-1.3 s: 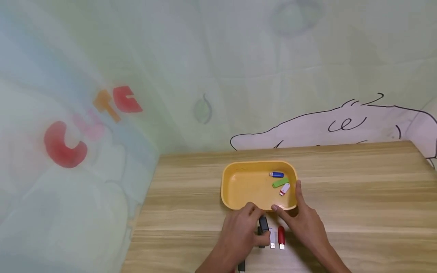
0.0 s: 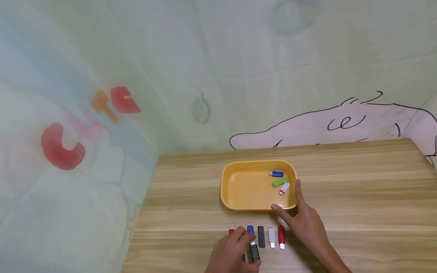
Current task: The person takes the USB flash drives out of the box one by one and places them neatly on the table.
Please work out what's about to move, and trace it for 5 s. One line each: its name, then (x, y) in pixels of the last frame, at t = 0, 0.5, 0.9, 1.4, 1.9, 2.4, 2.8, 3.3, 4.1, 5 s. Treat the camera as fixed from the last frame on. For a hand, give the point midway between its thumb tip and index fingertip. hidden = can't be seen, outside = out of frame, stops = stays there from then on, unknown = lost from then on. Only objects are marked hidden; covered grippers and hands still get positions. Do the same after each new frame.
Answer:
black USB flash drive: (255, 253) (252, 256) (252, 260) stops
left hand: (250, 248) (248, 253) (248, 256) (249, 257) (248, 260) (249, 261) (248, 259) (249, 259) (248, 251) (252, 229)

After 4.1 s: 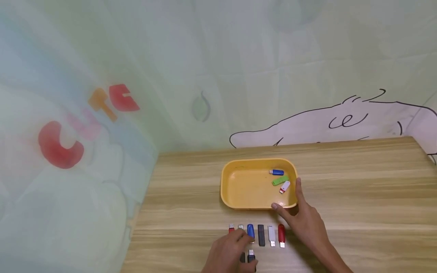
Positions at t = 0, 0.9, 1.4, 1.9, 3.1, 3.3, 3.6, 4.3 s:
left hand: (248, 250) (252, 228) (256, 210) (262, 197) (273, 187) (273, 188) (275, 189) (277, 187)

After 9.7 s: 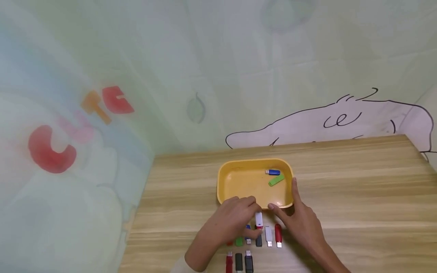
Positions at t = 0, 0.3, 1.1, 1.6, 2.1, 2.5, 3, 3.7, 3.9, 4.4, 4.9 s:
white and red USB flash drive: (259, 220) (260, 225) (259, 241) (259, 254) (259, 260) stops
left hand: (251, 221) (253, 227) (252, 241) (251, 255) (253, 262) (255, 264) stops

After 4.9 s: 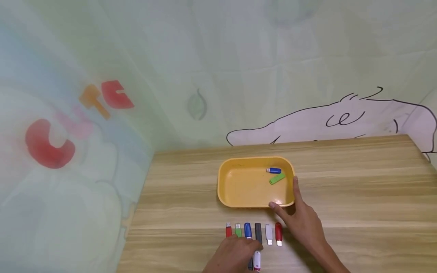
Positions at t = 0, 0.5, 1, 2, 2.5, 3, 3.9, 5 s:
left hand: (257, 263) (252, 253) (251, 233) (255, 208) (256, 200) (258, 195) (259, 187) (266, 184)

